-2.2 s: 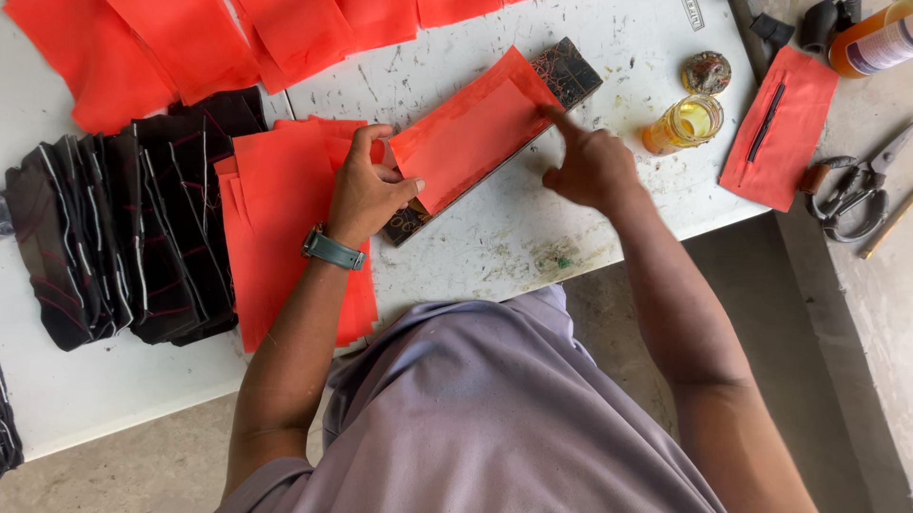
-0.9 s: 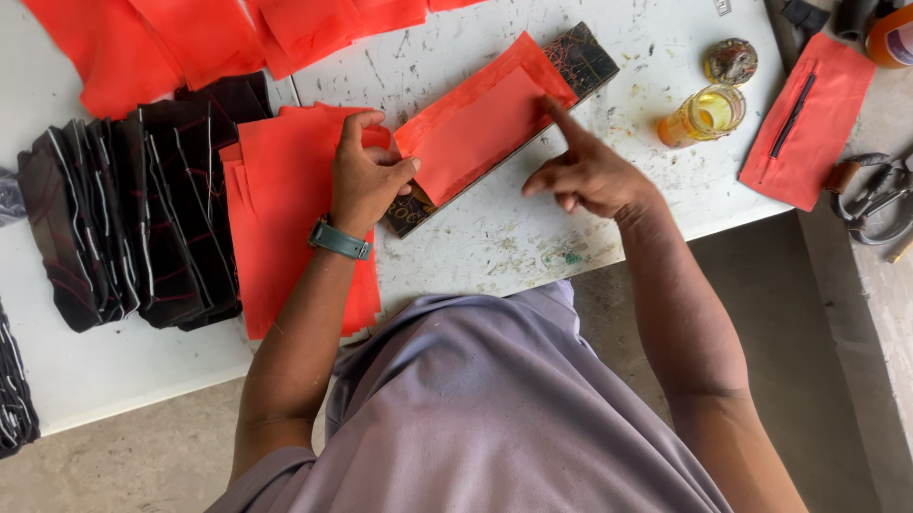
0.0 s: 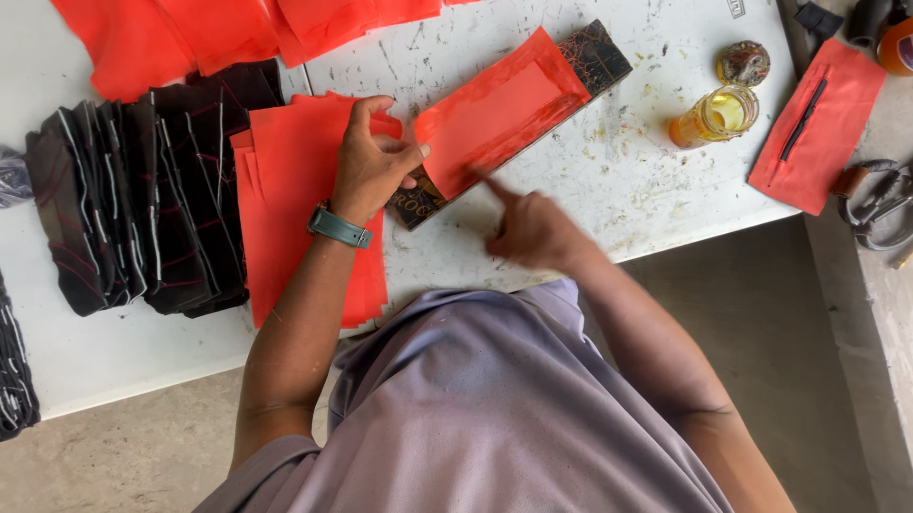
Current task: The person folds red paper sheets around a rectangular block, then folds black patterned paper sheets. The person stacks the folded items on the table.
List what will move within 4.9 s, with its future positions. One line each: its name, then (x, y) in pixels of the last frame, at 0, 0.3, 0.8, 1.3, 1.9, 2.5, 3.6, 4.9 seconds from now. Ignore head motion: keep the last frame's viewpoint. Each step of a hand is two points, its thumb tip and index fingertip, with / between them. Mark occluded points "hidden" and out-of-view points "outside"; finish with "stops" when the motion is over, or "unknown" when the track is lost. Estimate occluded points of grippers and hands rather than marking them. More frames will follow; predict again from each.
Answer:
red rectangular sheet: (501, 113) (497, 111) (500, 126) (515, 123) (548, 110) (523, 57) (483, 76) (480, 73)
left hand: (422, 148)/(388, 105) (442, 54)/(407, 11) (532, 83)/(533, 7) (524, 53)/(555, 1) (549, 113)/(570, 36) (496, 12)/outside (427, 15)/outside (431, 24)/outside
right hand: (502, 237)/(479, 153) (490, 240)/(456, 173) (588, 170)/(575, 108) (708, 162)/(730, 113) (731, 172)/(757, 130) (689, 161)/(741, 99) (501, 226)/(484, 143) (566, 177)/(537, 132)

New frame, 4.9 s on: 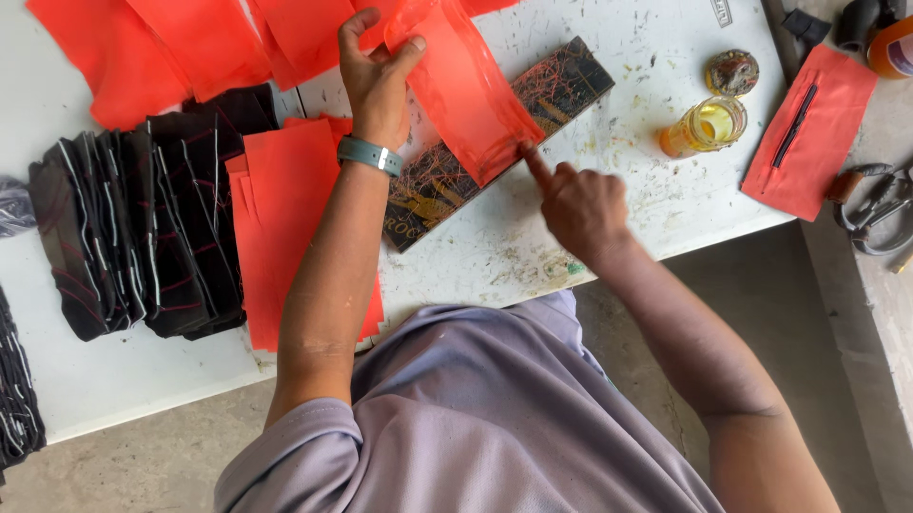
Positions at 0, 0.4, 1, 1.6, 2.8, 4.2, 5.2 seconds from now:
red rectangular sheet: (465, 88) (504, 102) outside outside outside outside outside
red rectangular sheet: (281, 214) (281, 214) (281, 214) (281, 214) (281, 214) (305, 239) (414, 239)
left hand: (416, 44)/(377, 13) (496, 101)/(468, 44) outside outside outside (267, 153)/(257, 160) (408, 197)/(381, 124)
right hand: (554, 186)/(524, 143) (575, 159)/(589, 95) (567, 122)/(601, 29) (577, 96)/(619, 12) outside (389, 132)/(370, 48) (437, 65)/outside

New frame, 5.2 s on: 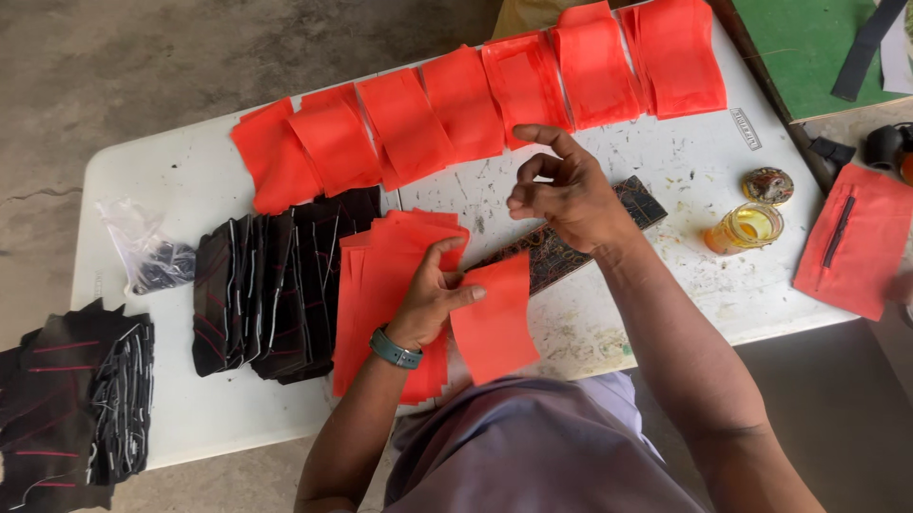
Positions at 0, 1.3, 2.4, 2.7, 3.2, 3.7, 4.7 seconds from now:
red rectangular sheet: (492, 316) (553, 226) (535, 242) (536, 241) (528, 244) (531, 246) (551, 237)
left hand: (484, 290)/(466, 236) (492, 262)/(479, 222) (489, 261)/(475, 230) (491, 260)/(475, 230) (483, 269)/(472, 230) (482, 271)/(467, 234) (507, 256)/(487, 221)
right hand: (513, 197)/(516, 133) (612, 189)/(641, 135) (723, 248)/(736, 202) (712, 256)/(726, 216) (714, 274)/(725, 219) (584, 327)/(560, 251) (715, 263)/(727, 224)

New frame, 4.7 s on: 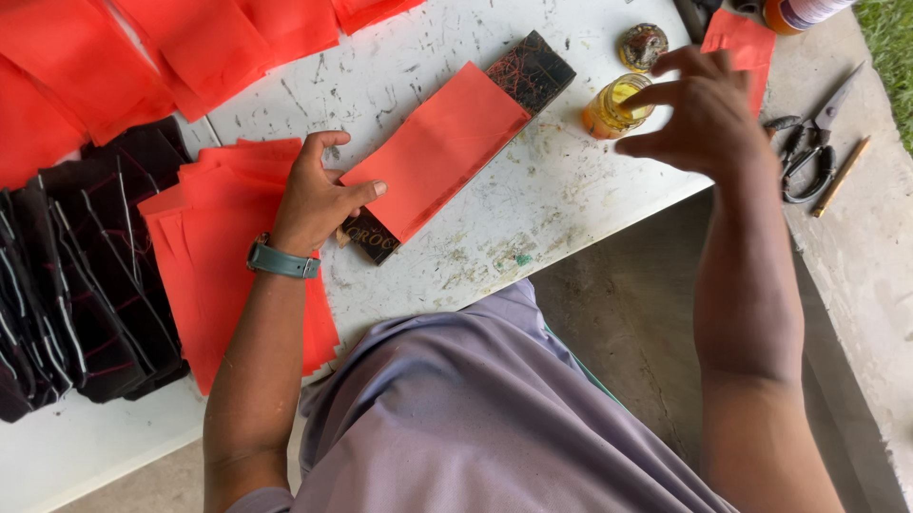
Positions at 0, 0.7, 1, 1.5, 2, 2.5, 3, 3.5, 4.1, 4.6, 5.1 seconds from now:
red rectangular sheet: (435, 150) (441, 144) (442, 143) (441, 142) (443, 147) (454, 139) (467, 138) (468, 144) (448, 164) (535, 160) (437, 85)
left hand: (383, 183)/(348, 135) (378, 187)/(344, 140) (382, 186)/(348, 138) (378, 186)/(346, 139) (379, 186)/(348, 138) (417, 103)/(390, 59) (477, 70)/(468, 59) (487, 87)/(479, 85) (502, 90)/(495, 92) (559, 122)/(551, 106) (382, 18)/(378, 7)
right hand: (619, 156)/(632, 106) (518, 209)/(515, 117) (456, 286)/(411, 204) (514, 181)/(515, 106) (480, 265)/(428, 186) (470, 267)/(434, 243) (627, 144)/(633, 96) (660, 154)/(662, 101) (585, 53)/outside (587, 35)/outside (617, 145)/(599, 83)

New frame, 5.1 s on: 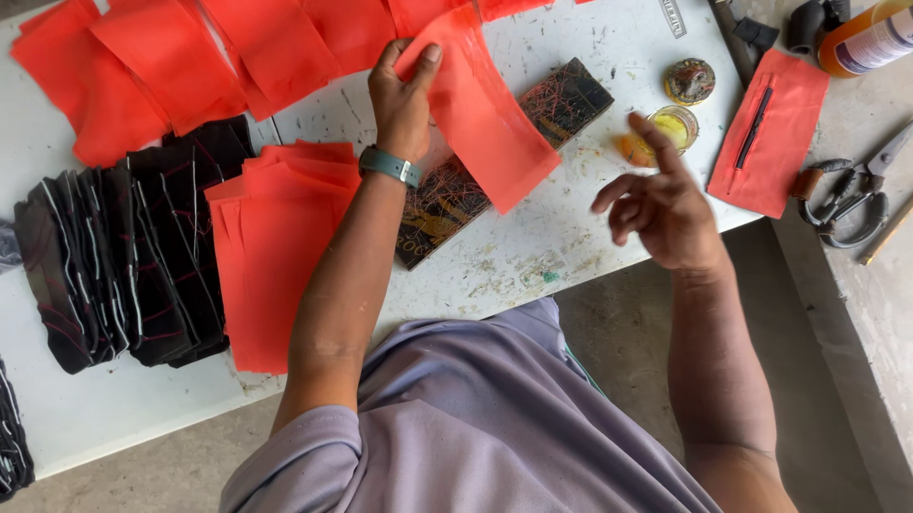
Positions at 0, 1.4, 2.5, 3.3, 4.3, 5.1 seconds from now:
red rectangular sheet: (481, 111) (458, 110) (473, 88) (600, 31) (462, 143) (470, 141)
left hand: (436, 49)/(433, 38) (391, 52)/(376, 25) (456, 81)/(479, 59) (543, 55)/(530, 34) (421, 199)/(401, 162) (422, 164)/(386, 124)
right hand: (650, 178)/(635, 118) (512, 246)/(489, 182) (679, 162)/(696, 111) (690, 188)/(699, 136) (517, 240)/(503, 152) (523, 212)/(521, 132)

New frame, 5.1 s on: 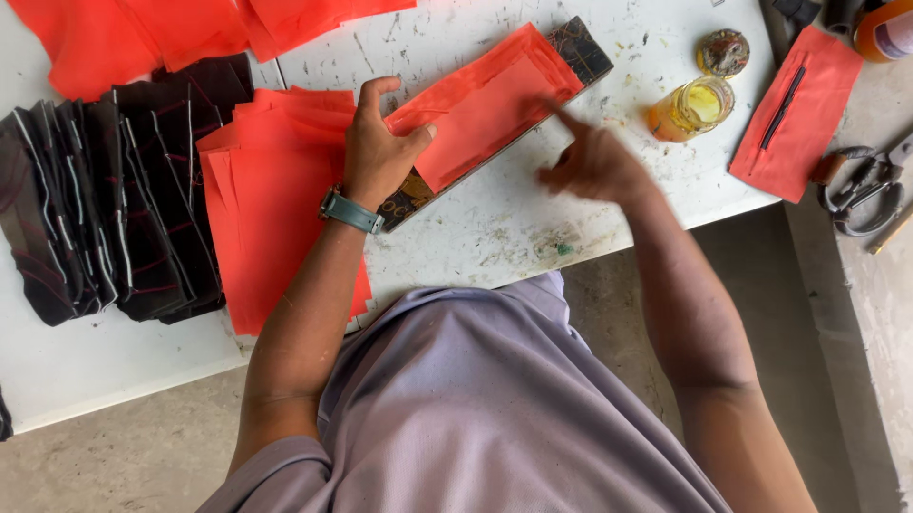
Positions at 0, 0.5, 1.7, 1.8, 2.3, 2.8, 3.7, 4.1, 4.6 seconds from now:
red rectangular sheet: (484, 107) (485, 107) (505, 96) (514, 87) (505, 102) (513, 101) (642, 106) (720, 92) (522, 78)
left hand: (431, 128)/(394, 83) (423, 126)/(389, 86) (476, 79)/(447, 26) (491, 63)/(464, 9) (523, 61)/outside (564, 75)/outside (634, 125)/(694, 36) (713, 57)/outside (476, 19)/outside
right hand: (534, 186)/(537, 100) (489, 239)/(451, 160) (575, 158)/(550, 101) (592, 149)/(570, 87) (586, 163)/(586, 119) (712, 147)/(720, 119) (700, 128)/(715, 99) (683, 137)/(697, 90) (710, 165)/(738, 110)

